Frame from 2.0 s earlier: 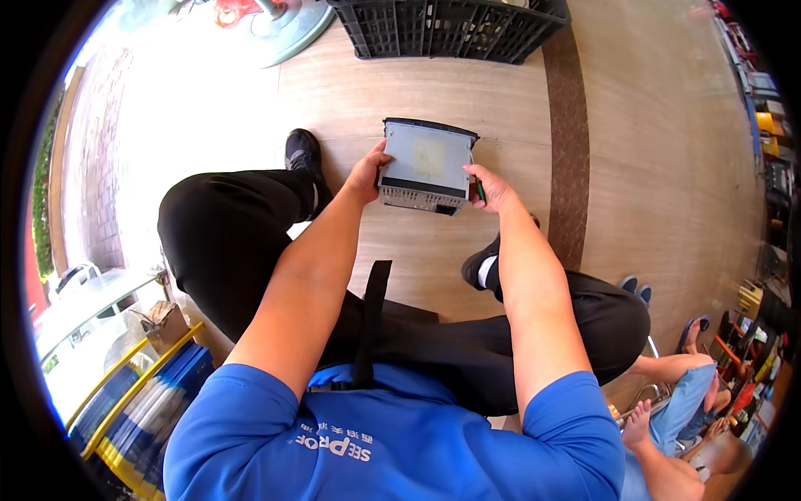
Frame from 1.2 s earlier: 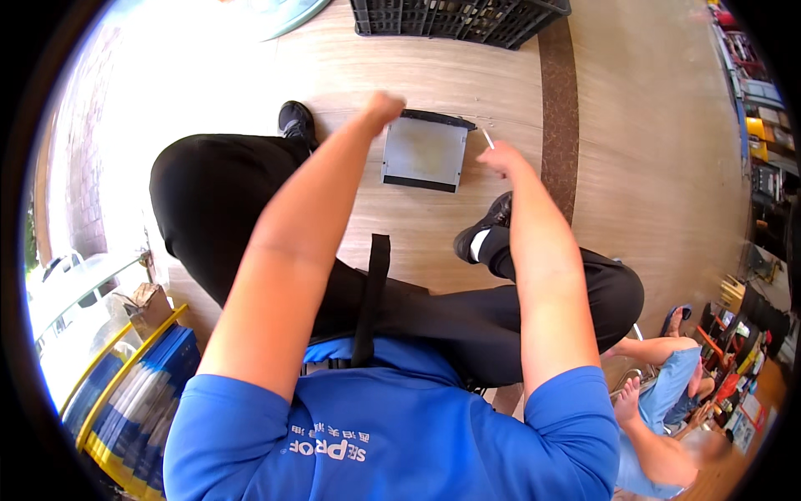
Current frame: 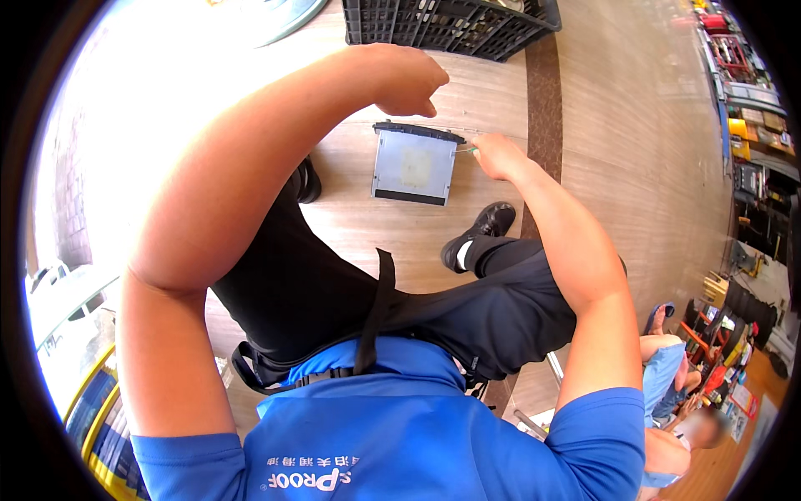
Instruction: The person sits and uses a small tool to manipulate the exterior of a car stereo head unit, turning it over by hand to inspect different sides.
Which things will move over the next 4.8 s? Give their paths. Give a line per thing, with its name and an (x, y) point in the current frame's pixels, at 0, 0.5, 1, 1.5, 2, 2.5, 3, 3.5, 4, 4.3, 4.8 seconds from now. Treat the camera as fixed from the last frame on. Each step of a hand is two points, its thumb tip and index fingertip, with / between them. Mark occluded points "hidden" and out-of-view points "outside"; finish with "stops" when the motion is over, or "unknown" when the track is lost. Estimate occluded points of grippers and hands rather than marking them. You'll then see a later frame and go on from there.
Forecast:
left hand: (424, 109)/(435, 78) (426, 111)/(438, 82) (421, 108)/(434, 76) (423, 111)/(434, 79) (430, 117)/(442, 87) (426, 117)/(435, 88) (430, 142)/(421, 129) (441, 129)/(429, 114) (437, 114)/(428, 97) (435, 111)/(430, 90) (436, 109)/(428, 90)

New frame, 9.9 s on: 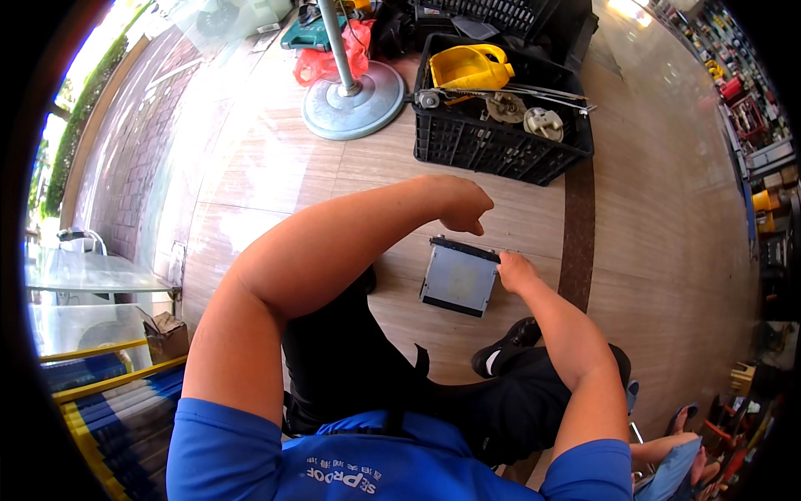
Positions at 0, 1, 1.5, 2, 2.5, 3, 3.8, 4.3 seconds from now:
left hand: (476, 233)/(478, 211) (478, 233)/(478, 211) (476, 232)/(478, 210) (476, 233)/(475, 212) (475, 232)/(477, 210) (470, 230)/(475, 205) (463, 225)/(470, 196) (464, 219)/(467, 194)
right hand: (503, 265)/(505, 261) (501, 264)/(500, 262) (498, 263)/(499, 262) (503, 267)/(502, 263) (506, 267)/(505, 262) (503, 267)/(507, 265) (515, 272)/(513, 271) (517, 269)/(519, 270)

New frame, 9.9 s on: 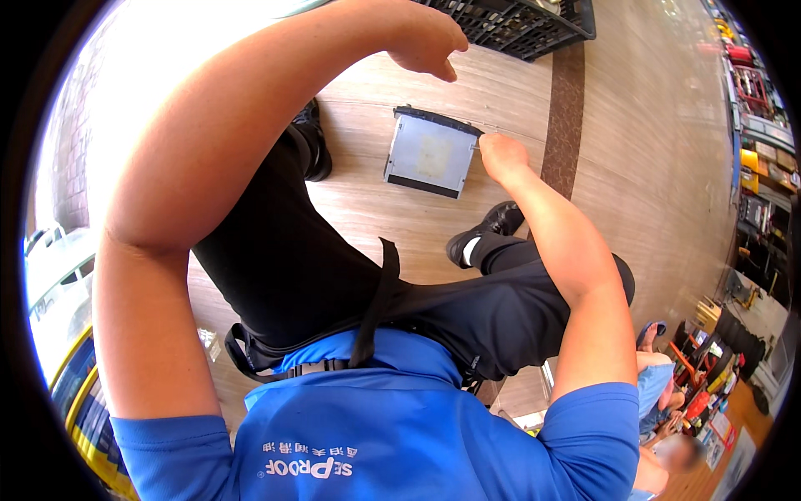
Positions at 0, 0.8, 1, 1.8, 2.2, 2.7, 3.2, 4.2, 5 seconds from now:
right hand: (491, 149)/(490, 150) (493, 152)/(501, 149) (491, 147)/(494, 144) (487, 141)/(488, 143) (487, 144)/(485, 135) (485, 146)/(479, 134) (484, 149)/(485, 141) stops

